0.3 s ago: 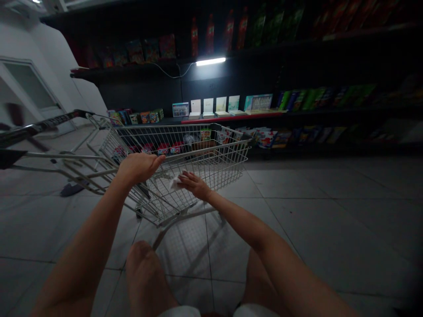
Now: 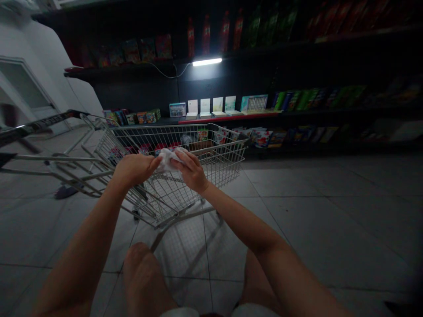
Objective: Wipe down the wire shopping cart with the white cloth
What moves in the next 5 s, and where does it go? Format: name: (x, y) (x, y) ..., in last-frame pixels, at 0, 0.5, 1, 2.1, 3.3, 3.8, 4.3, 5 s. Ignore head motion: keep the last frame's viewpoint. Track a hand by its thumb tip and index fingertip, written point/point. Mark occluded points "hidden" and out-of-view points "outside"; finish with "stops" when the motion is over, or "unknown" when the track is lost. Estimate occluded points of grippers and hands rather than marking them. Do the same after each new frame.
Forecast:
wire shopping cart: (167, 173) (166, 175) (164, 176) (164, 175) (161, 177) (157, 175) (160, 177) (157, 179)
white cloth: (170, 161) (178, 158) (189, 159) (203, 162) hidden (176, 213) (167, 197) (190, 164)
left hand: (161, 159)/(152, 166) (160, 165)/(149, 168) (156, 164)/(146, 169) (170, 159)/(160, 163) (171, 160)/(161, 163) (172, 159)/(163, 162) (170, 160)/(161, 164) (161, 164)/(150, 169)
right hand: (178, 170)/(170, 166) (186, 159)/(180, 151) (198, 163)/(193, 154) (202, 174)/(198, 163) unknown

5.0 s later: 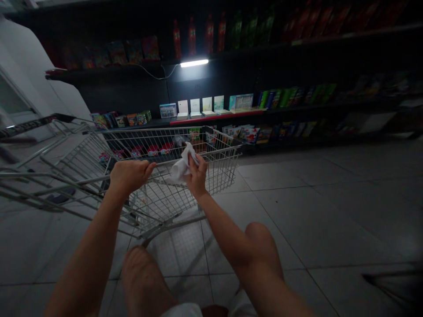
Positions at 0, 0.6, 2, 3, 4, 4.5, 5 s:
wire shopping cart: (152, 180) (148, 181) (146, 177) (144, 178) (140, 177) (140, 176) (134, 179)
white cloth: (183, 165) (207, 175) (203, 172) (222, 150) (205, 206) (215, 194) (223, 185)
left hand: (155, 166)/(144, 172) (161, 159)/(150, 163) (180, 164)/(169, 167) (169, 165)/(156, 171) (184, 162)/(175, 165) stops
right hand: (191, 175)/(188, 160) (213, 188)/(210, 175) (205, 181)/(198, 175) (227, 160)/(220, 149) (225, 237)/(222, 231) unknown

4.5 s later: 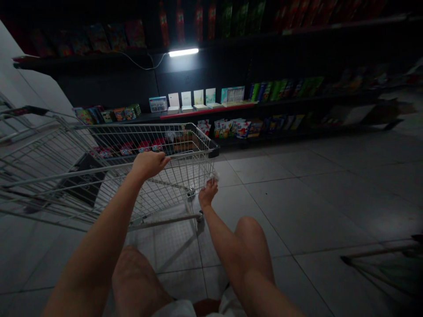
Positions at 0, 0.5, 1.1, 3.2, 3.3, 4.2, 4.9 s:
wire shopping cart: (122, 176) (116, 180) (116, 182) (116, 183) (116, 184) stops
white cloth: (205, 191) (213, 181) (214, 172) (220, 191) hidden hidden (216, 159)
left hand: (170, 159)/(162, 163) (171, 158)/(164, 161) (168, 161)/(161, 164) (169, 166)/(160, 169) (170, 167)/(161, 170) (170, 168)/(161, 172) (167, 171)/(154, 177)

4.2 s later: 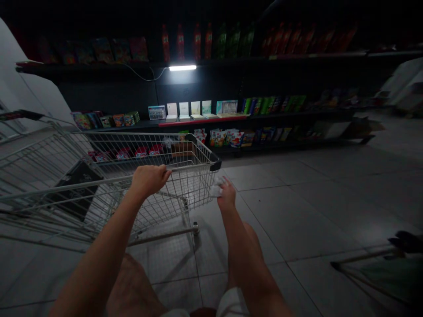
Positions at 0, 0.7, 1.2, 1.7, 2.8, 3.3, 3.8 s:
wire shopping cart: (120, 187) (121, 186) (120, 187) (127, 177) stops
white cloth: hidden (213, 164) (199, 195) (188, 196) (189, 195) (182, 203) (172, 198)
left hand: (171, 171)/(161, 175) (169, 173)/(155, 179) (146, 184)/(126, 189) (164, 177)/(154, 176) (191, 206)/(177, 205) (173, 216)/(158, 219) (146, 222)/(131, 225)

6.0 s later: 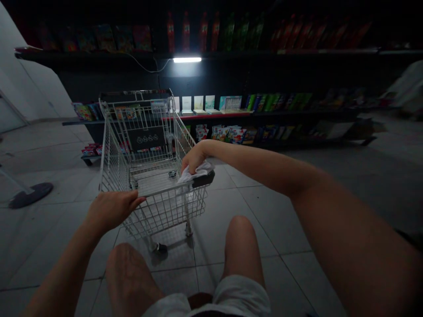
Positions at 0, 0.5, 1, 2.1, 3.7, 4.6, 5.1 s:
wire shopping cart: (152, 167) (155, 165) hidden (158, 160) (158, 161) (152, 163) (143, 166)
white cloth: (195, 174) (203, 170) (223, 159) (170, 207) hidden (182, 144) (177, 173)
right hand: (191, 177)/(186, 178) (202, 174)/(198, 177) (226, 166)/(218, 157) (169, 218)/(163, 206) unknown

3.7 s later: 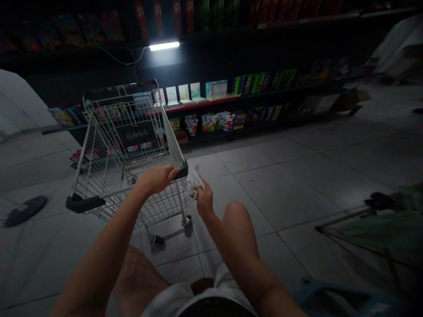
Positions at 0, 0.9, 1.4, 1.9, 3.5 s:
wire shopping cart: (135, 160) (128, 163) (119, 167) (122, 165) (138, 156)
white cloth: hidden (163, 138) (158, 170) (154, 135) (153, 216)
left hand: (179, 170)/(171, 178) (177, 183)/(166, 184) (155, 198)/(144, 202) (133, 200)/(121, 212) (133, 189)/(126, 198)

